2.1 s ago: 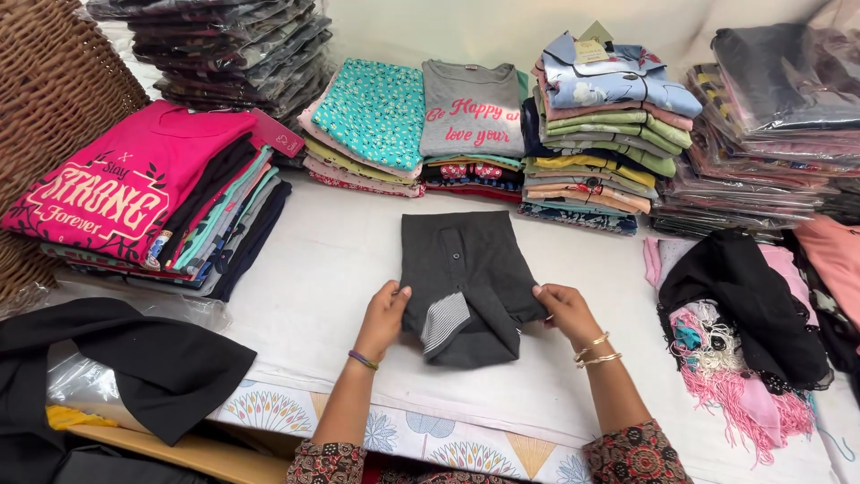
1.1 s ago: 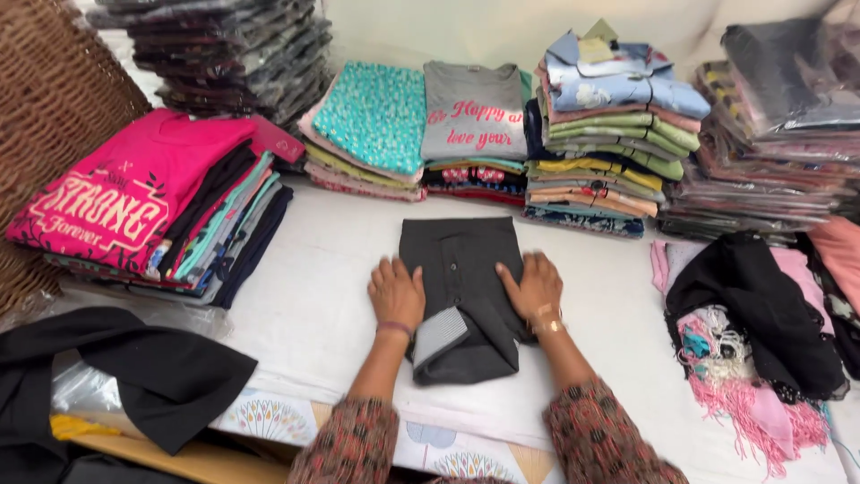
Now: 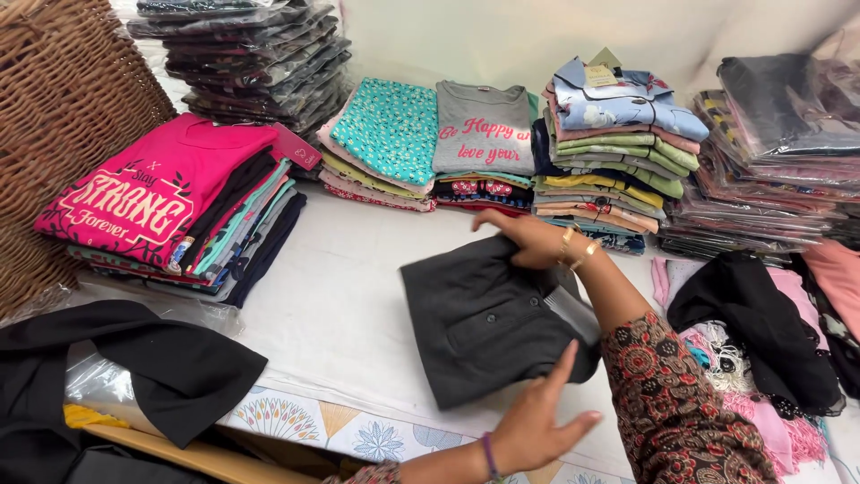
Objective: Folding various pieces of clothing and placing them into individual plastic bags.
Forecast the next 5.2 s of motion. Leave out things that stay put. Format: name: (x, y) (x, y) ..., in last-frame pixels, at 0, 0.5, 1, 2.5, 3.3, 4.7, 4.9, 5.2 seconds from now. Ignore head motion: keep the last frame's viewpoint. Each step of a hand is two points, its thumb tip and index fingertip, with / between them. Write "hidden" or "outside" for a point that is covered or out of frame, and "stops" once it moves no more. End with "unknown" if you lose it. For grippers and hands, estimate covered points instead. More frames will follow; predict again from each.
dark grey collared shirt: (492, 320) (465, 334) (472, 330) (503, 329) (513, 327) (517, 325) (517, 323) (548, 299)
clear plastic bag: hidden hidden hidden hidden hidden hidden (117, 330) (336, 253)
black garment: (134, 352) (134, 352) (134, 352) (134, 352) (82, 337) hidden (139, 391) (81, 436)
left hand: (590, 415)/(565, 347) (512, 311)/(514, 310) (413, 294)/(449, 278) (453, 323)/(427, 299) (174, 308)/(168, 319) unknown
right hand: (520, 260)/(481, 226) (501, 275)/(490, 239) (524, 374)/(498, 335) (555, 335)/(572, 309) (498, 336)/(518, 335) (501, 336)/(521, 333) (502, 334)/(521, 334) (539, 315)/(558, 319)

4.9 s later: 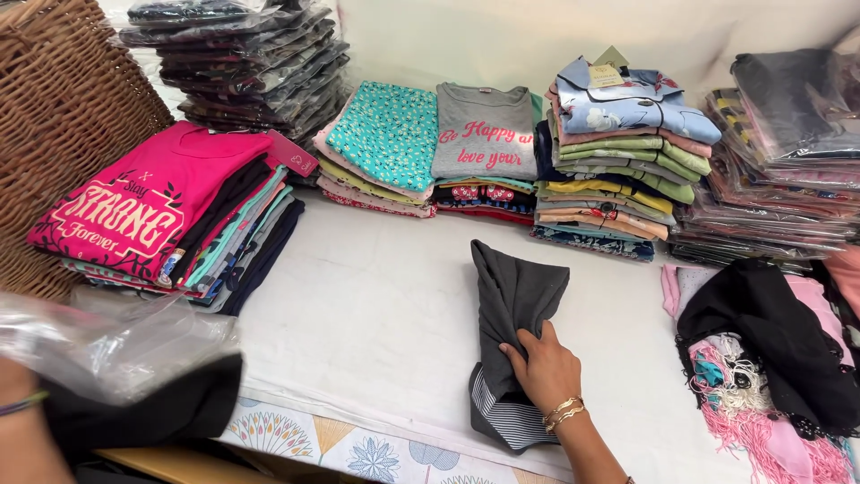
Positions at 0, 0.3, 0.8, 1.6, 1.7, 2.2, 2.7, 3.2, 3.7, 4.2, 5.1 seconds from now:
dark grey collared shirt: (517, 336) (549, 311) (557, 315) (557, 317) (579, 313) (511, 293) (544, 303) (497, 444) (529, 393) (503, 316) (472, 279)
clear plastic bag: (114, 347) (329, 268) (409, 330) (453, 280) (459, 279) (436, 323) (428, 332) (412, 300) (422, 291) (488, 260) (475, 263)
black garment: (134, 410) (80, 460) stops
left hand: (78, 304)/(78, 288) (413, 292)/(428, 267) (427, 262)/(423, 229) (440, 374)/(444, 334) (444, 351)/(450, 336) (388, 338)/(382, 319) (399, 320)/(417, 306) (430, 315)/(438, 304) (464, 343)/(493, 316) (524, 356)/(546, 327) (583, 390)/(563, 315)
right hand: (502, 347)/(522, 346) (540, 328)/(560, 332) (568, 349)/(581, 343) (573, 347)/(588, 341) (595, 346)/(606, 338) (529, 326)/(541, 317) (559, 333)/(577, 326) (552, 460)/(567, 438) (554, 406)/(567, 393) (524, 379)/(523, 355) (502, 334)/(506, 310)

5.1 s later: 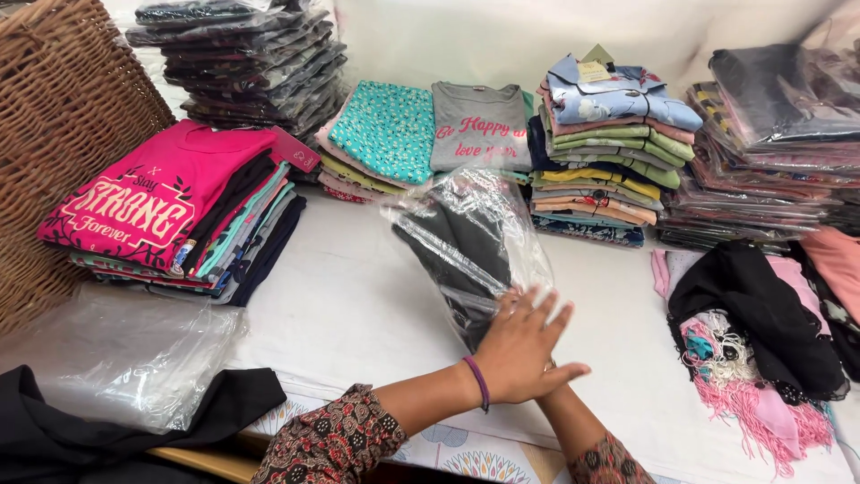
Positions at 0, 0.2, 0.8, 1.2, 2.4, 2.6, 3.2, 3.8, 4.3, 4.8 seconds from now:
dark grey collared shirt: (470, 269) (498, 264) (486, 296) (466, 298) (464, 298) (458, 286) (463, 293) (452, 290) (452, 290) (473, 286)
clear plastic bag: (473, 253) (493, 244) (494, 301) (476, 298) (467, 306) (463, 297) (465, 301) (455, 298) (455, 298) (476, 289)
left hand: (581, 365)/(559, 297) (539, 375)/(544, 313) (469, 438)/(469, 384) (526, 354)/(519, 326) (435, 309)/(430, 258) (463, 392)/(478, 320) (367, 269)/(358, 253) (473, 370)/(475, 328) (438, 398)/(475, 364) (435, 301)/(454, 290)
right hand: (500, 321)/(504, 298) (519, 300)/(523, 284) (501, 310)/(497, 302) (502, 310)/(494, 288) (484, 325)/(488, 285) (471, 341)/(467, 320) (479, 368)/(465, 334) (467, 349)/(456, 311) (560, 333)/(547, 309) (549, 334)/(561, 275)

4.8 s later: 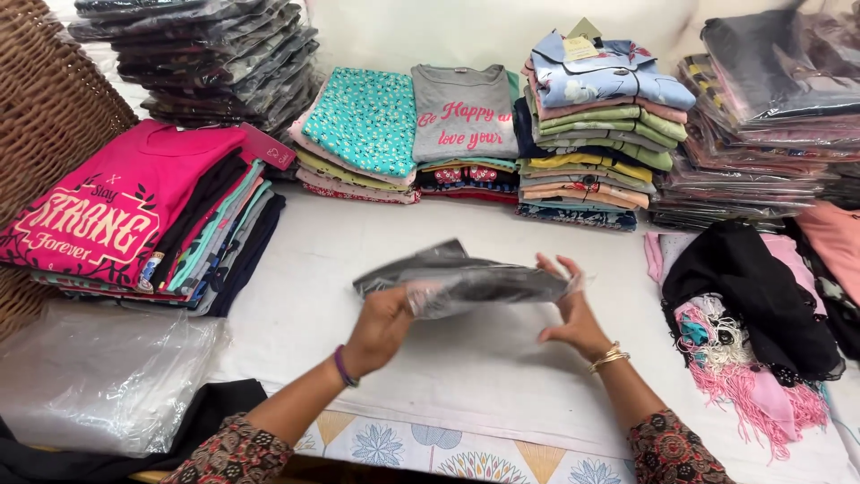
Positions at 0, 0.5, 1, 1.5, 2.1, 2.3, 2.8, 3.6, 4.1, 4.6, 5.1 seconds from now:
dark grey collared shirt: (460, 282) (483, 280) (481, 315) (481, 305) (481, 297) (485, 296) (489, 278) (655, 250) (416, 275) (205, 371) (182, 399)
clear plastic bag: (464, 285) (483, 276) (481, 321) (481, 307) (481, 299) (485, 299) (490, 281) (661, 239) (420, 267) (205, 371) (187, 399)
stack of clear plastic bags: (101, 376) (101, 376) (101, 376) (101, 376) (101, 376) (84, 382) (95, 386) (447, 303) stops
black garment: (107, 468) (107, 468) (107, 468) (107, 468) (107, 468) (107, 468) (107, 468) (107, 468) outside outside outside
left hand: (421, 302)/(440, 289) (385, 212)/(400, 204) (423, 399)/(434, 389) (426, 352)/(424, 359) (316, 341)/(290, 300) (224, 384)/(175, 318) (165, 376)/(159, 328) (475, 378)/(507, 342) (220, 423)/(169, 356) outside outside
right hand: (540, 327)/(549, 266) (528, 232)/(535, 213) (545, 405)/(532, 376) (540, 368)/(545, 369) (479, 368)/(468, 322) (483, 370)/(470, 324) (518, 333)/(506, 312) (665, 257)/(701, 228) (438, 252)/(435, 220) (181, 352)/(164, 333) (247, 367)/(252, 370)

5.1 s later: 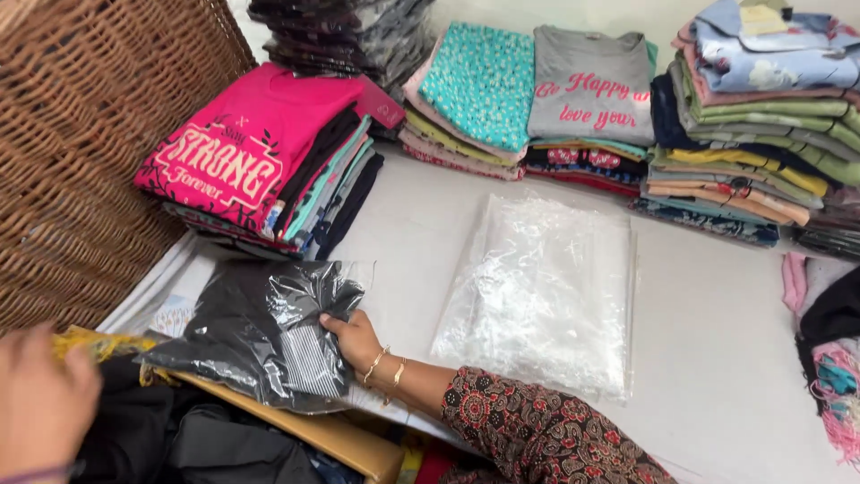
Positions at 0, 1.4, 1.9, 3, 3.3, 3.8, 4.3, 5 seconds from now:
dark grey collared shirt: (262, 333) (296, 284) stops
clear plastic bag: (266, 333) (294, 291) stops
stack of clear plastic bags: (542, 296) (578, 276) (602, 259) (610, 245) (614, 260) (598, 272) (598, 269) (610, 280)
clear plastic bag: hidden hidden hidden hidden hidden hidden (628, 248) (639, 267)
left hand: (66, 361)/(35, 342) (423, 342)/(414, 289) (549, 255)/(514, 213) (555, 248)/(522, 196) (563, 242)/(530, 194) (600, 288)/(582, 273) (605, 284)/(587, 282) (604, 267)/(599, 276)
right hand: (325, 317)/(328, 320) (516, 335)/(524, 284) (616, 283)/(644, 252) (627, 282)/(639, 251) (654, 276)/(671, 253) (626, 288)/(674, 256) (642, 282)/(667, 248) (621, 292)/(685, 247)

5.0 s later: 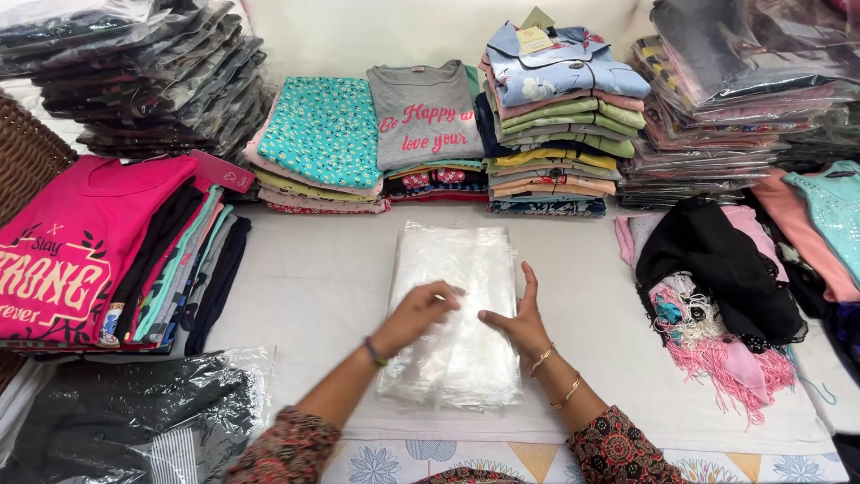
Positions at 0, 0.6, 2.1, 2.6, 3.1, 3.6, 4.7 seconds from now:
stack of clear plastic bags: (453, 316) (569, 314) (630, 311) (608, 297) stops
clear plastic bag: (443, 316) (368, 309) (366, 278) stops
light blue floral shirt: (562, 70) (562, 70) (562, 70) (562, 70) (565, 63) (565, 70) (438, 294)
left hand: (455, 300)/(455, 308) (267, 291)/(276, 267) (584, 304)/(569, 276) (540, 175)/(532, 138) (522, 86)/(515, 71) (537, 115)/(533, 69) (386, 257)/(370, 259)
right hand: (477, 317)/(522, 261) (617, 316)/(649, 258) (632, 307)/(649, 268) (665, 239)/(676, 201) (635, 86)/(634, 74) (612, 78)/(611, 60) (477, 240)/(484, 238)

